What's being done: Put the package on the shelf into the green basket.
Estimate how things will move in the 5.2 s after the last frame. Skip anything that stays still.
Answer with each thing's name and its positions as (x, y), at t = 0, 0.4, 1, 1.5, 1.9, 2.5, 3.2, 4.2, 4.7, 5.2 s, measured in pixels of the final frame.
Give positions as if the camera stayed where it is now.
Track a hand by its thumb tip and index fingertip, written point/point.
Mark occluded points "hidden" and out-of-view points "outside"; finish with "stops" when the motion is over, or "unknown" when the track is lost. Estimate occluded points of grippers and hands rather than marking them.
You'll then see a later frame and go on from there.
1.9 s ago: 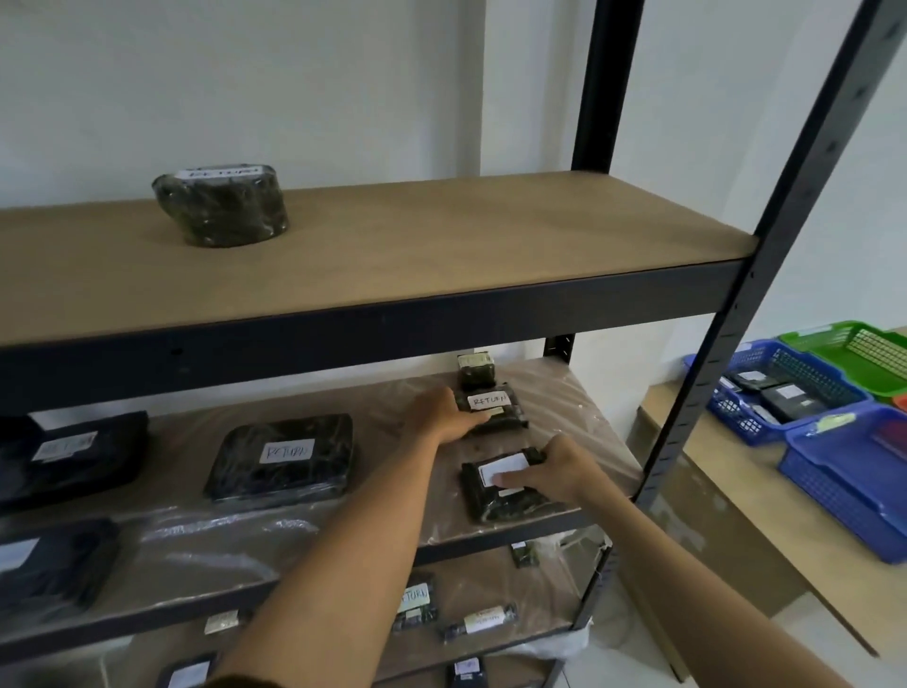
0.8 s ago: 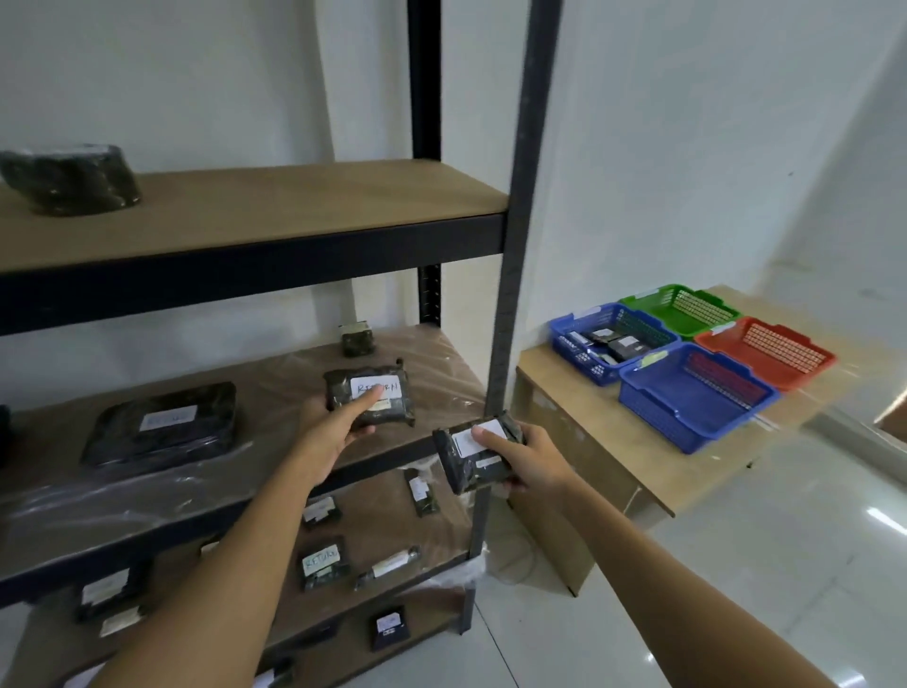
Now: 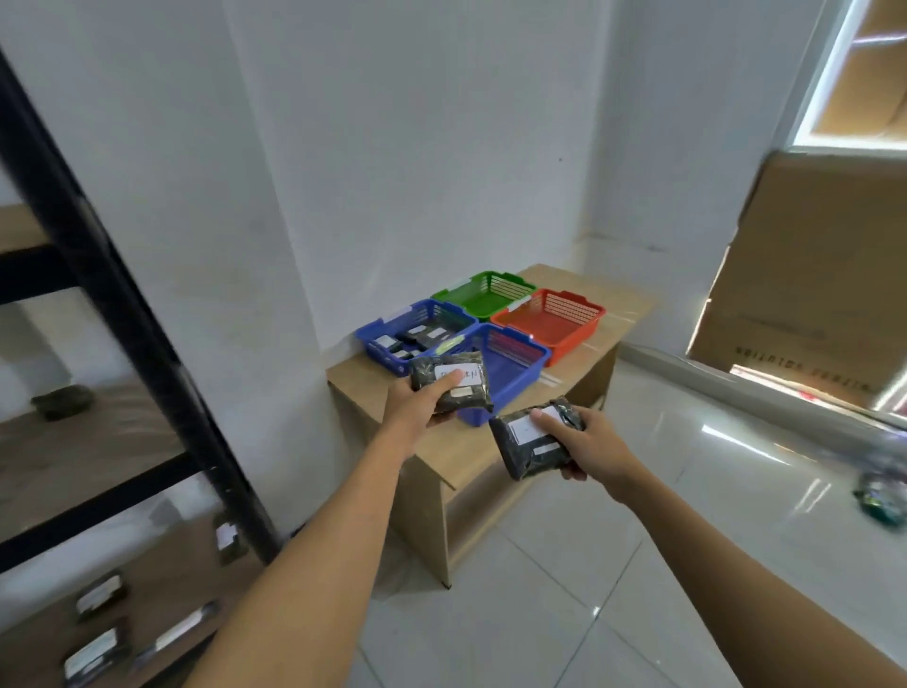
small black wrapped package with RETURN label: (452, 382) (523, 320) (531, 272) (510, 268) (482, 286) (482, 295) (492, 299) stops
small black wrapped package with white label: (537, 438) (586, 345) (590, 277) (561, 267) (519, 283) (512, 305) stops
left hand: (461, 376)/(451, 376) (532, 311)/(525, 317) (544, 260)/(533, 275) (517, 261)/(513, 268) (486, 280)/(484, 285) (484, 288)/(480, 293) (492, 292)/(485, 298) (498, 297)/(483, 300) (513, 272)/(502, 270) (545, 276)/(517, 269)
right hand: (531, 413)/(538, 437) (583, 324)/(588, 342) (588, 263)/(592, 272) (559, 254)/(558, 264) (517, 273)/(519, 281) (510, 299)/(519, 294) (508, 291)/(517, 287) (512, 301)/(512, 296) (525, 271)/(518, 263) (556, 266)/(536, 255)

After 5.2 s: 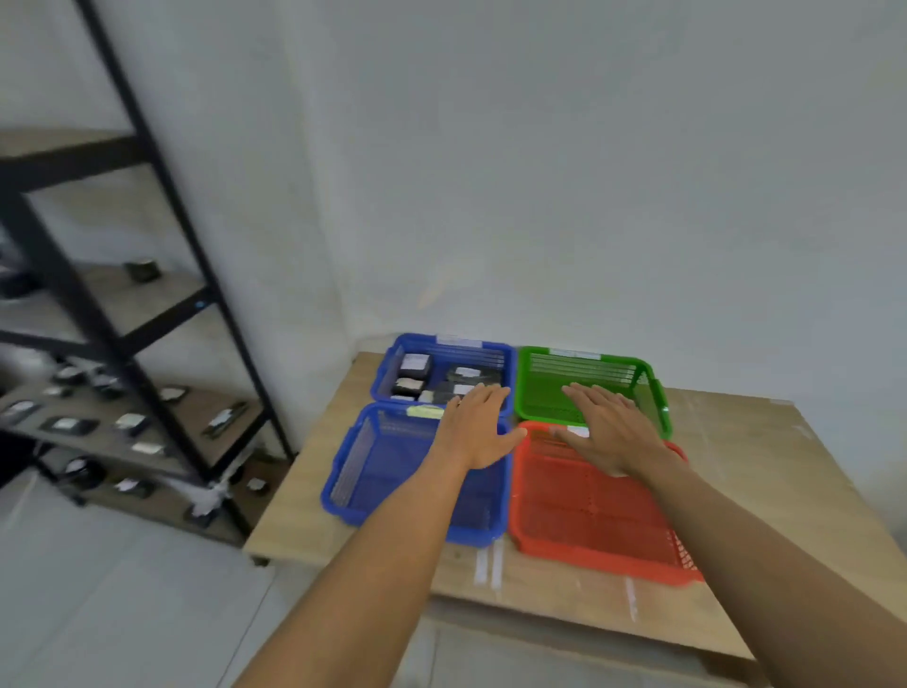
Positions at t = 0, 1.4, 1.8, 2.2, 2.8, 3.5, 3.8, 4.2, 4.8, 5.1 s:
small cube-shaped wrapped package: (142, 270) (142, 270) (142, 270) (142, 270) (142, 268) (80, 273) (27, 302) (7, 362) (123, 602) (300, 627)
left hand: (524, 426)/(503, 385) outside outside outside (13, 269)/(38, 264) outside/(23, 265) outside outside (53, 518)/(111, 488) (218, 539)/(263, 508)
right hand: (549, 424)/(566, 384) outside outside (3, 288)/(55, 302) (113, 279)/(147, 267) (49, 281)/(80, 270) outside/(29, 296) outside (115, 572)/(116, 582) (293, 595)/(300, 596)

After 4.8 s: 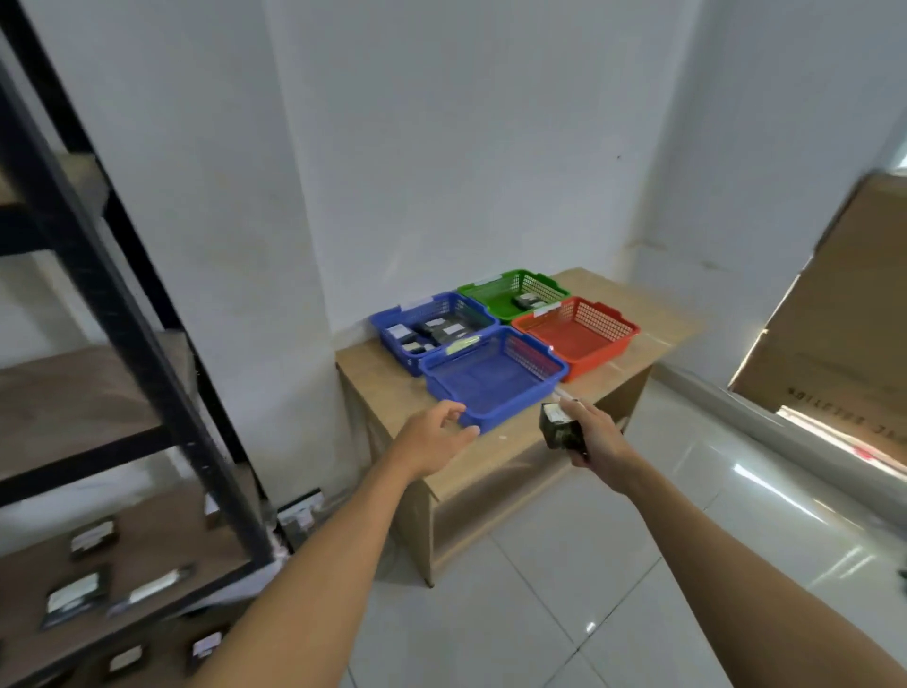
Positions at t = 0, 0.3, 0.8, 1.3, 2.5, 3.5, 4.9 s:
small cube-shaped wrapped package: (561, 426) (628, 374) (633, 297) (586, 265) (520, 278) (521, 274) (635, 246)
left hand: (476, 431)/(464, 411) (562, 375)/(545, 365) (593, 297)/(580, 298) (561, 275)/(549, 279) (514, 288)/(506, 290) (519, 309)/(504, 307) (605, 315)/(564, 323)
right hand: (560, 402)/(554, 416) (627, 353)/(616, 365) (629, 285)/(626, 297) (576, 263)/(578, 271) (512, 282)/(522, 289) (518, 287)/(519, 282) (609, 297)/(581, 287)

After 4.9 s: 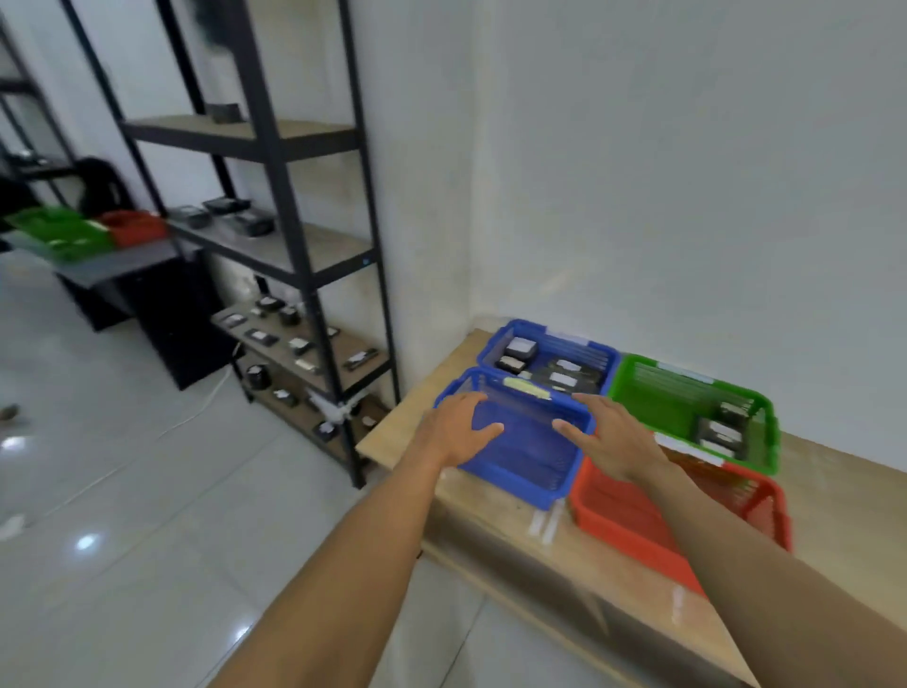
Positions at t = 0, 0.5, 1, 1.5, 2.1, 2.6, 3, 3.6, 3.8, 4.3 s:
large rounded black package with RETURN label: (227, 206) (227, 206) (227, 206) (227, 206) (227, 206) (227, 206) (227, 206) (227, 206) (220, 201) (206, 191)
left hand: (505, 424)/(483, 400) (238, 422)/(235, 411) (77, 350)/(85, 337) (56, 276)/(64, 269) (74, 211)/(88, 208) (150, 195)/(159, 194) (199, 190)/(206, 196) (220, 201)/(226, 200) (214, 201)/(217, 196) (201, 191)/(208, 187)
right hand: (557, 422)/(574, 396) (289, 396)/(331, 376) (144, 329)/(190, 320) (105, 265)/(140, 266) (112, 218)/(142, 228) (165, 201)/(186, 211) (181, 203)/(205, 218) (183, 210)/(209, 217) (178, 208)/(202, 214) (186, 212)/(201, 209)

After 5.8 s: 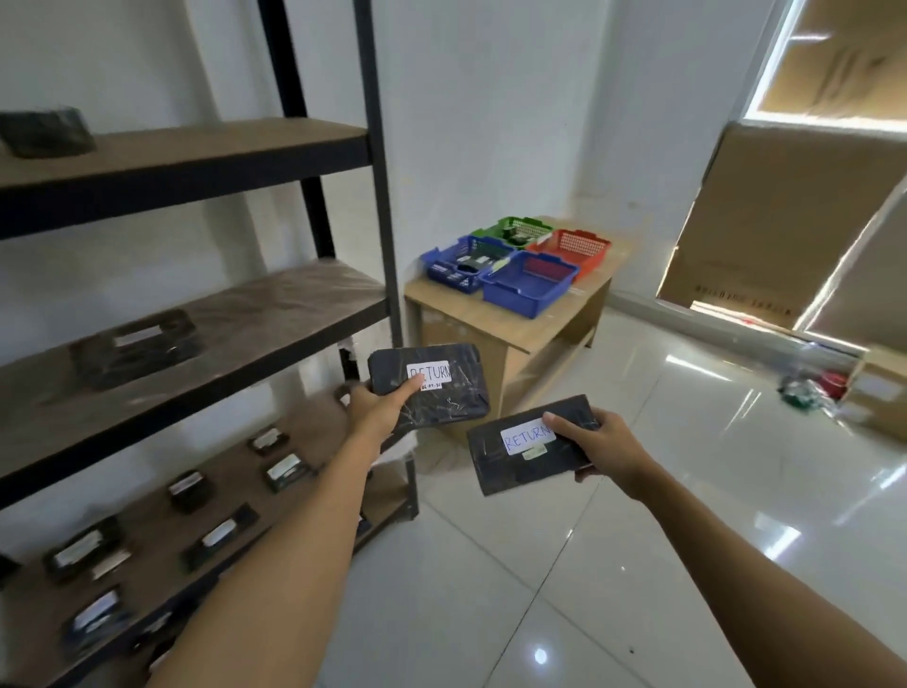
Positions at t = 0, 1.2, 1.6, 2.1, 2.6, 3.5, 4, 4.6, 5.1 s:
large rounded black package with RETURN label: (428, 384) (589, 231) (580, 209) (531, 205) (503, 207) (494, 211) (503, 214) (498, 241) (498, 240)
large rectangular black package with RETURN label: (533, 444) (655, 231) (639, 200) (576, 200) (533, 217) (519, 244) stops
left hand: (424, 377)/(403, 382) (589, 224)/(577, 230) (580, 204)/(572, 209) (531, 201)/(526, 205) (503, 203)/(497, 208) (493, 208)/(489, 210) (503, 207)/(496, 214) (490, 218)/(480, 224) (509, 239)/(494, 234)
right hand: (547, 420)/(553, 423) (657, 221)/(652, 232) (637, 193)/(634, 200) (574, 196)/(571, 202) (533, 212)/(529, 221) (520, 241)/(520, 236) (514, 208)/(511, 212) (509, 234)/(509, 236) (509, 240)/(507, 237)

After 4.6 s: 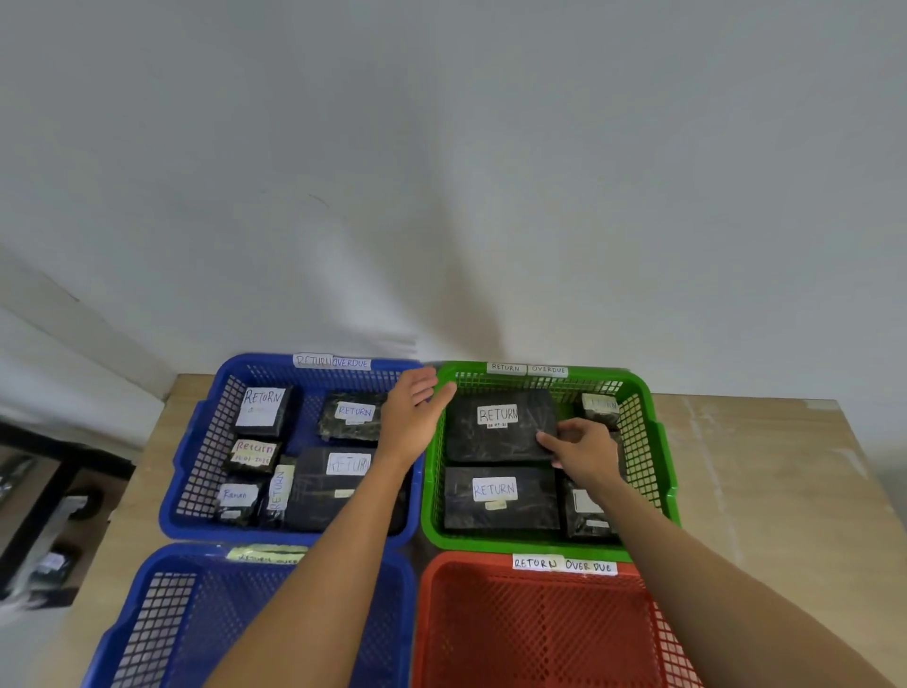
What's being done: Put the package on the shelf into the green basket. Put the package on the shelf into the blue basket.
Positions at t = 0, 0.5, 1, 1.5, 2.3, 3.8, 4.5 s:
left hand: (454, 385)/(438, 373) (501, 457)/(494, 408) (504, 455)/(490, 405) (517, 447)/(505, 406) outside outside outside
right hand: (537, 434)/(555, 430) (524, 448)/(551, 427) (518, 462)/(549, 428) (530, 448)/(564, 424) outside outside outside

